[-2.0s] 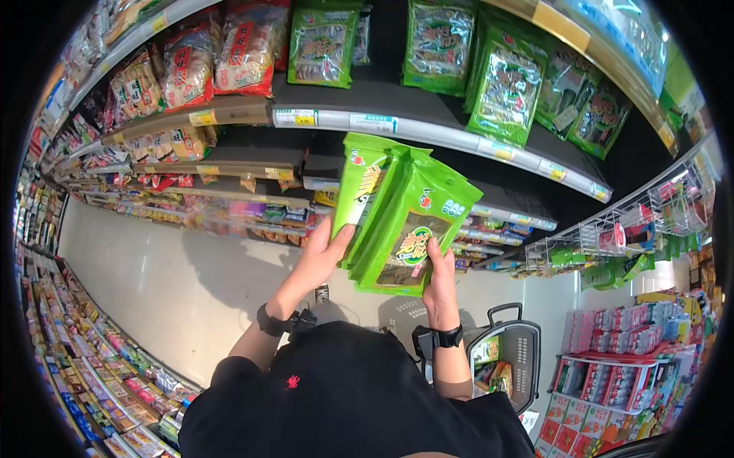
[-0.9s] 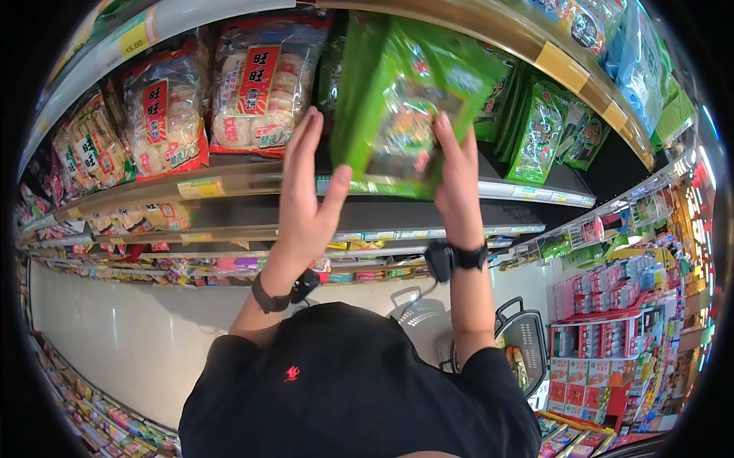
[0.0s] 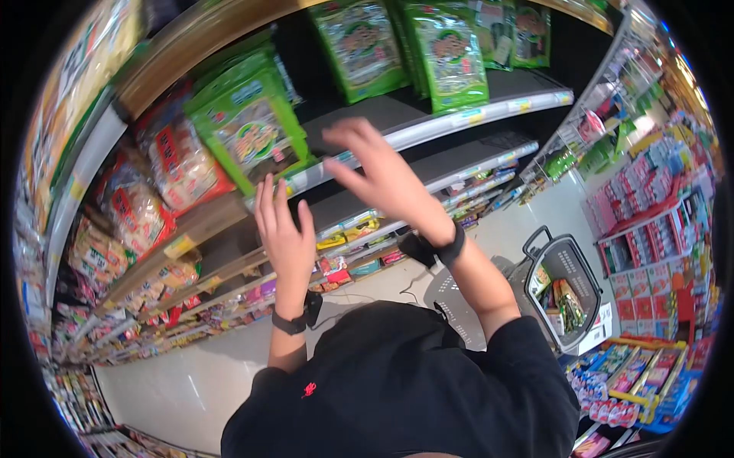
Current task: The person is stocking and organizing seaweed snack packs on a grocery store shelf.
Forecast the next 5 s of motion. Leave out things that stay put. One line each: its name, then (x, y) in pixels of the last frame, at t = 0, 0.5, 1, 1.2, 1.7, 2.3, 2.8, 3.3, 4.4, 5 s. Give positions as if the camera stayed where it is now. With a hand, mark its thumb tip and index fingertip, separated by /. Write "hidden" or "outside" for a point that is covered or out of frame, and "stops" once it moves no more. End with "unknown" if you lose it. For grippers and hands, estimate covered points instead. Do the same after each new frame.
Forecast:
light green sesame seaweed packs: (540, 281) (540, 281) (540, 281) (540, 281) (538, 278) (564, 274) (585, 289) (567, 289) (245, 112) (249, 114)
left hand: (300, 203)/(282, 180) (502, 266)/(499, 264) (555, 274)/(552, 279) (550, 274)/(546, 278) (545, 274)/(531, 273) (571, 284)/(567, 269) (581, 286)/(579, 270) (574, 303)/(565, 281) (265, 155)/(210, 145) (283, 159)/(212, 147)
right hand: (333, 165)/(331, 133) (548, 291)/(541, 282) (558, 304)/(553, 302) (545, 294)/(543, 297) (544, 278)/(543, 287) (563, 283)/(554, 279) (595, 301)/(590, 293) (578, 292)/(567, 280) (258, 117)/(266, 78) (272, 130)/(289, 89)

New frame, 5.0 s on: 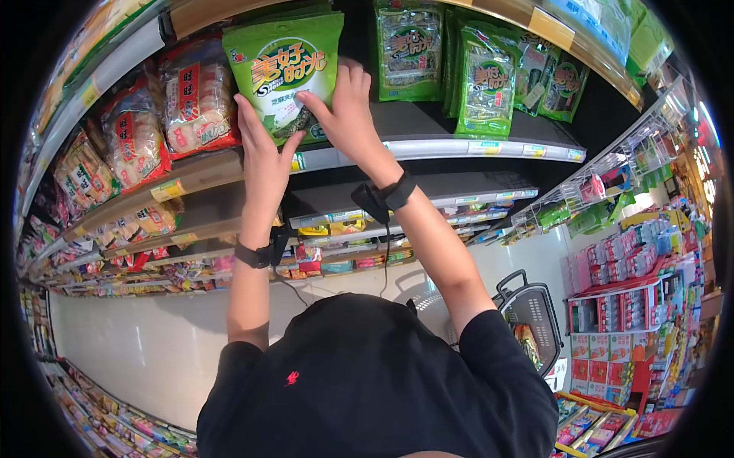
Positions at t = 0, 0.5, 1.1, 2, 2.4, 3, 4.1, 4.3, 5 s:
green seaweed packs with clear window: (285, 88) (285, 88) (285, 88) (285, 88) (285, 88) (279, 74) (301, 38) (304, 42) (279, 84)
light green sesame seaweed packs: (284, 78) (284, 86) (294, 72) (403, 71) (393, 80) (240, 145) (268, 97) (261, 109) (360, 63)
left hand: (301, 132)/(238, 97) (269, 123)/(240, 103) (267, 99)/(242, 78) (391, 99)/(363, 61) (374, 114)/(344, 72) (230, 179)/(218, 161) (264, 121)/(254, 106) (260, 135)/(243, 117) (368, 123)/(330, 68)
right hand: (302, 101)/(330, 67) (311, 115)/(344, 77) (319, 91)/(337, 58) (428, 78)/(442, 71) (410, 99)/(424, 74) (293, 83)/(315, 62) (294, 90)/(326, 47) (295, 98)/(323, 56) (347, 103)/(363, 73)

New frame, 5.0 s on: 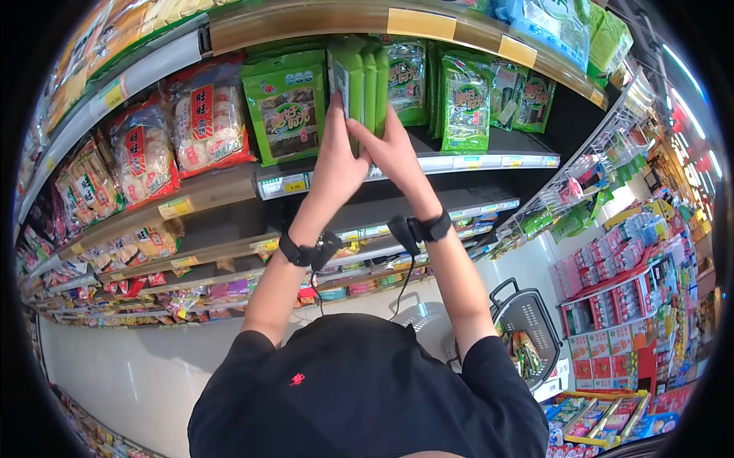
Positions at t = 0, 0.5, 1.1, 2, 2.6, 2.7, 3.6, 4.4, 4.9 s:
light green sesame seaweed packs: (360, 92) (357, 92) (346, 100) (413, 100) (420, 112) stops
light green sesame seaweed packs: hidden hidden hidden hidden (520, 338) (520, 338) (489, 332) (531, 321) (533, 302)
left hand: (370, 143)/(339, 95) (338, 143)/(333, 131) (365, 166)/(340, 123) (401, 122)/(373, 89) (482, 336)/(479, 329) (504, 339)/(500, 334) (484, 338)/(479, 333) (524, 325)/(523, 317) (529, 315)/(522, 291)
right hand: (353, 125)/(364, 100) (344, 131)/(371, 95) (352, 150)/(375, 115) (402, 193)/(412, 169) (491, 380)/(491, 378) (504, 374)/(501, 369) (495, 337)/(498, 337) (527, 331)/(523, 332) (534, 322)/(535, 307)

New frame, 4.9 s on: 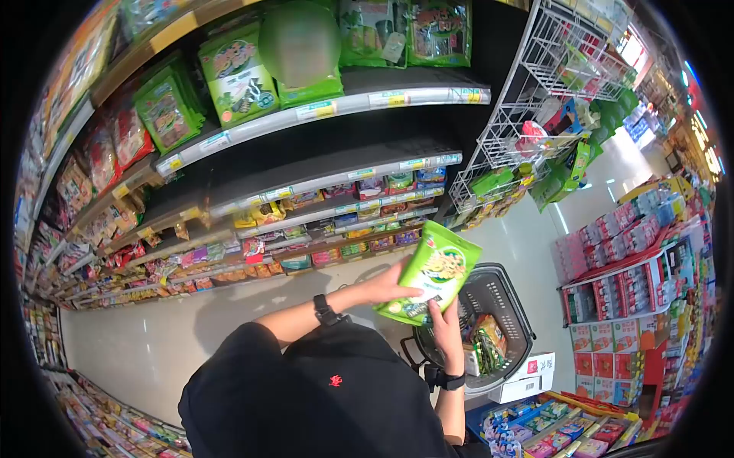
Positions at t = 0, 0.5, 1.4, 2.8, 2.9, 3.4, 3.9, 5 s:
light green sesame seaweed packs: (431, 275) (421, 216) (442, 257) (456, 40) (449, 40) (427, 58) stops
left hand: (420, 292)/(422, 260) (393, 263)/(390, 209) (415, 281)/(412, 272) (385, 141)/(387, 136) (370, 159)/(372, 153) (316, 298)/(315, 285) (305, 356)/(302, 341) (257, 425)/(255, 411)
right hand: (431, 302)/(443, 284) (426, 262)/(431, 241) (437, 306)/(460, 286) (469, 59)/(477, 51) (467, 55)/(478, 47) (468, 126)/(465, 99) unknown

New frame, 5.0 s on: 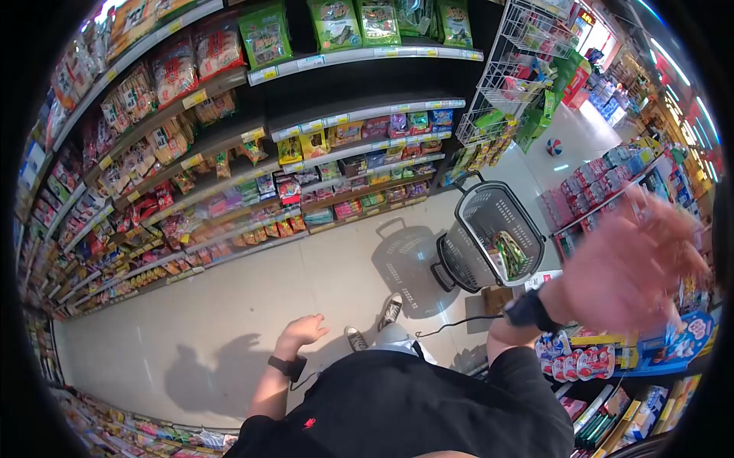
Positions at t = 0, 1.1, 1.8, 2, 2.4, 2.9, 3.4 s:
left hand: (327, 330)/(321, 319) (345, 291)/(343, 295) (358, 271)/(352, 273) (375, 258)/(369, 261) (338, 270)/(335, 275) (335, 296)/(329, 303) (375, 275)/(372, 282)
right hand: (672, 328)/(688, 255) (463, 307)/(458, 309) (446, 367)/(441, 369) (453, 347)/(448, 349) (460, 298)/(455, 301) (501, 247)/(508, 244) (503, 246)/(516, 237)

